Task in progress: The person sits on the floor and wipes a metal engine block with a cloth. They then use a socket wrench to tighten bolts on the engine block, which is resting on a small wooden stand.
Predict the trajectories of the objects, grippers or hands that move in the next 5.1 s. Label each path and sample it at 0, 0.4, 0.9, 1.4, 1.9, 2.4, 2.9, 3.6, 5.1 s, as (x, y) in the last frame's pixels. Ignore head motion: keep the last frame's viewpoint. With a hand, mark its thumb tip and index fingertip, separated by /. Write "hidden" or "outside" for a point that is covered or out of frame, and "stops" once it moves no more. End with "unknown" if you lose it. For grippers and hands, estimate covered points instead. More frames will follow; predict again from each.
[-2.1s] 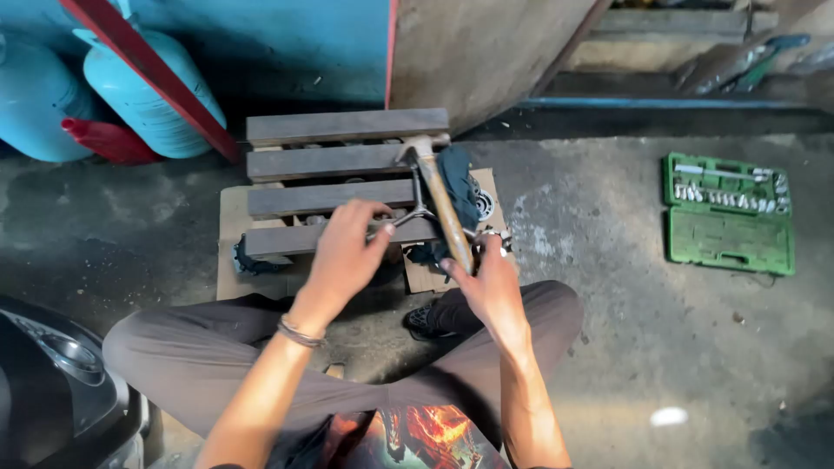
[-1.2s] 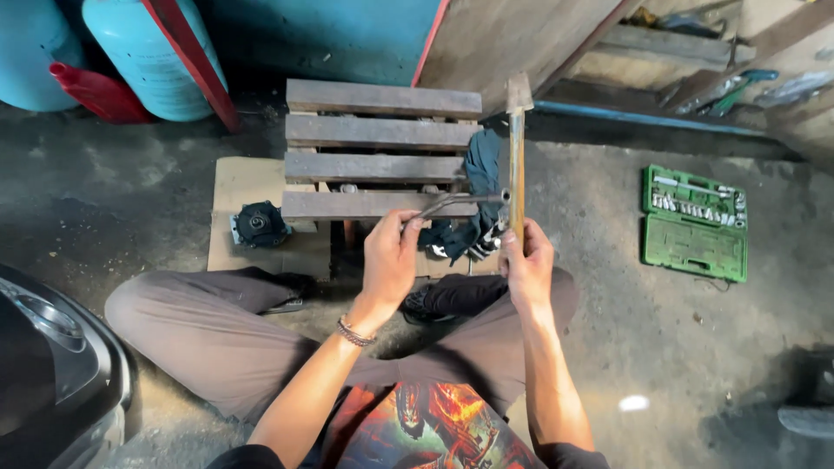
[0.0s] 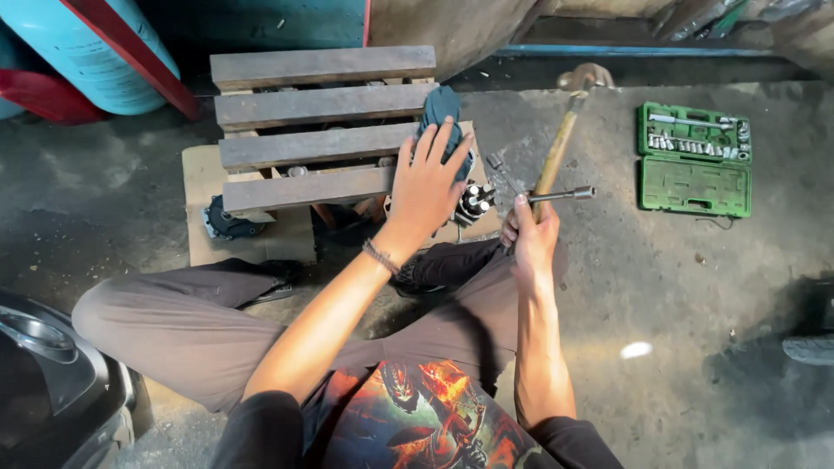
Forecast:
wooden-handled claw hammer: (559, 143) (559, 148) (497, 157) (420, 213) (399, 235) (385, 230) hidden hidden (362, 237)
Y-shaped socket wrench: (528, 198) (526, 200) (476, 192) (418, 221) (401, 232) hidden hidden hidden hidden
dark teal cloth: (443, 124) (457, 163) (338, 143) (344, 153) (331, 154) (311, 165) (331, 165) (360, 168) (353, 93)
left hand: (460, 184)/(470, 134) (440, 133)/(442, 143) (278, 85)/(280, 86) (316, 109)/(288, 103) (320, 116)/(295, 113) (297, 122)/(271, 119) (287, 112)/(302, 132) (312, 135)/(343, 142) (326, 116)/(310, 82)
right hand: (522, 198)/(520, 199) (516, 201)/(521, 204) (467, 196)/(470, 200) (414, 231)/(422, 229) (401, 248)/(411, 233) (402, 259)/(406, 252) (412, 246)/(423, 240) (372, 170)/(354, 152) (353, 91)/(355, 65)

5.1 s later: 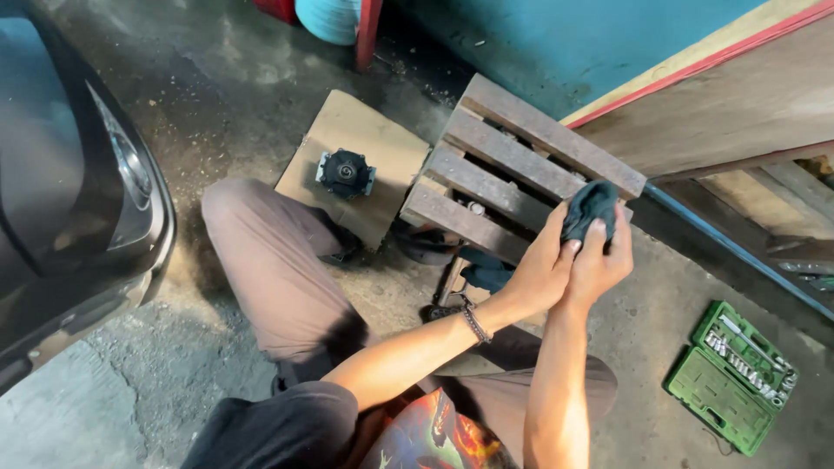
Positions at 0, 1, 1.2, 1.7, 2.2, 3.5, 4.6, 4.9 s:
dark teal cloth: (589, 215) (564, 230) (563, 223) (570, 232) stops
metal engine block (compressor): (345, 173) (345, 173) (345, 173) (353, 184) (351, 177) (332, 167) (478, 196) (519, 180)
left hand: (581, 238)/(577, 196) (350, 125)/(351, 121) (335, 140)/(327, 136) (357, 192)/(343, 177) (362, 190)/(344, 156) (342, 167)/(308, 145) (437, 178)/(430, 139) (472, 150)/(465, 127)
right hand: (596, 218)/(614, 201) (607, 198)/(599, 191) (602, 194)/(609, 184) (338, 211)/(333, 198) (371, 229)/(382, 223) (368, 219)/(367, 224) (506, 225)/(513, 220) (544, 217)/(560, 214)

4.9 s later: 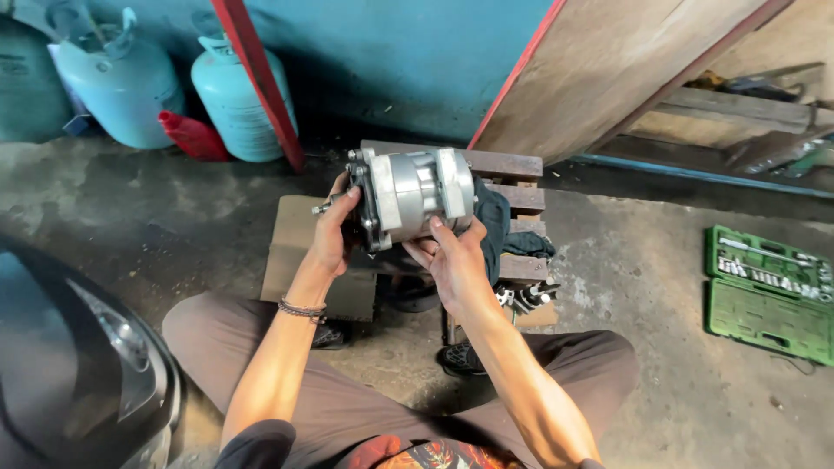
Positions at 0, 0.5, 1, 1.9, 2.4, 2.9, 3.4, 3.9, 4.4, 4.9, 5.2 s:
dark teal cloth: (493, 224) (482, 240) (506, 234) (524, 235) (522, 245) (543, 287) (593, 357) (678, 369) (539, 307) (337, 282) (273, 201)
metal engine block (compressor): (409, 195) (404, 184) (433, 192) (484, 184) (479, 182) (459, 170) stops
left hand: (354, 189)/(351, 171) (348, 183)/(356, 166) (391, 177)/(376, 162) (493, 175)/(459, 124) (503, 179)/(461, 114) (457, 270)/(436, 215) (563, 378)/(572, 332) (631, 396)/(645, 352) (561, 326)/(541, 283) (274, 248)/(308, 259) (218, 176)/(260, 180)
right hand: (438, 217)/(465, 207) (470, 230)/(472, 210) (513, 229)/(536, 218) (534, 230)/(559, 231) (542, 231)/(562, 228) (607, 301)/(578, 286) (687, 372)/(636, 366) (705, 347)/(693, 324) (604, 290)/(561, 292) (437, 353)/(421, 318) (471, 348)/(457, 326)

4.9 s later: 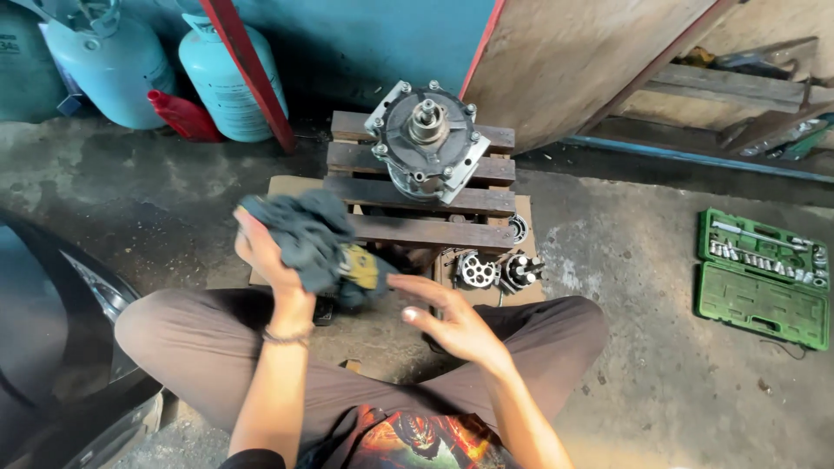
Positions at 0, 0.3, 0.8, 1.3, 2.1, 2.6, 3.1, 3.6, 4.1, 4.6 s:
dark teal cloth: (310, 245) (249, 168) (288, 177) (251, 227) (299, 226) (325, 213) (339, 215) (325, 222) (340, 250) (310, 246)
metal engine block (compressor): (427, 141) (427, 141) (427, 141) (427, 141) (426, 138) (441, 137) (446, 143) (448, 135) stops
left hand: (246, 208)/(280, 220) (196, 142)/(236, 147) (288, 194)/(252, 170) (241, 257)/(210, 206) (295, 245)/(271, 202) (325, 214)/(291, 177) (348, 206)/(297, 165) (301, 208)/(287, 179) (306, 211)/(298, 207) (306, 256)/(293, 238)
right hand: (405, 313)/(392, 281) (444, 314)/(433, 295) (342, 285)/(369, 217) (402, 180)/(469, 66) (413, 121)/(468, 104) (421, 124)/(482, 139) (429, 131)/(480, 157) (464, 187)/(487, 167) (386, 238)/(359, 242) (321, 291)/(324, 236)

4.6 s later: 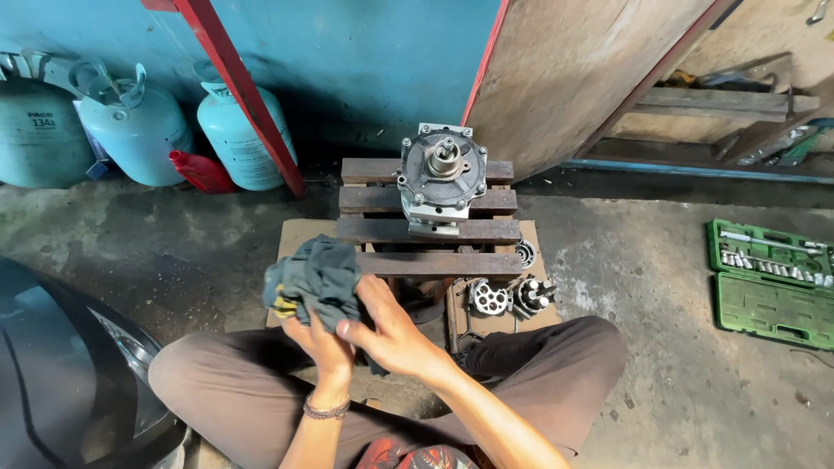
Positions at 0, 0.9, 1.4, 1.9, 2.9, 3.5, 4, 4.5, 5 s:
dark teal cloth: (319, 284) (333, 269) (290, 275) (253, 247) (312, 274) (319, 273) stops
left hand: (315, 293)/(302, 277) (348, 309)/(323, 276) (303, 263)/(277, 246) (253, 234)/(231, 234) (271, 250)/(270, 248) (335, 274)/(324, 275) (415, 314)/(420, 319) (396, 344)/(400, 339) (429, 330)/(429, 322)
right hand: (332, 326)/(332, 273) (354, 283)/(348, 268) (319, 341)/(320, 285) (374, 335)/(361, 322) (447, 350)/(442, 337) (505, 301)/(504, 299) (496, 321)/(497, 325) (476, 333)/(480, 338) (468, 335)/(470, 350)

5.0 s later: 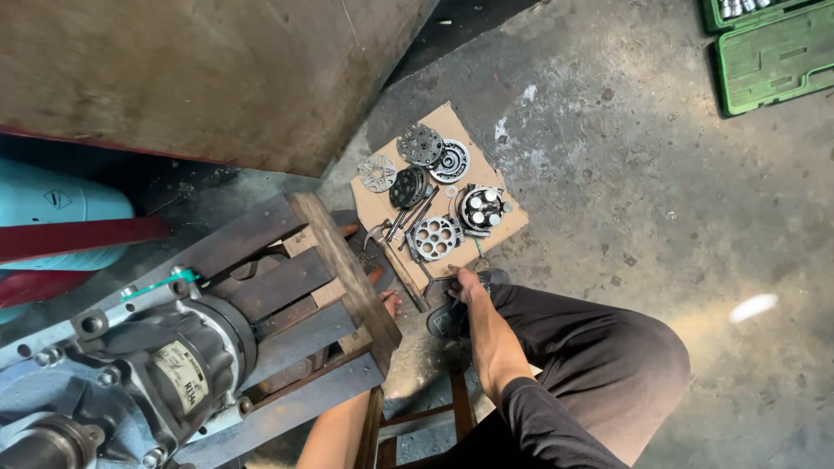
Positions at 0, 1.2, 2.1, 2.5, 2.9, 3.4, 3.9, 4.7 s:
Y-shaped socket wrench: (440, 278) (428, 278) outside outside outside outside outside outside
left hand: (377, 334)/(377, 317) (384, 328)/(380, 324) outside outside outside outside outside outside
right hand: (447, 265)/(459, 272) (445, 262)/(452, 263) outside outside outside outside unknown

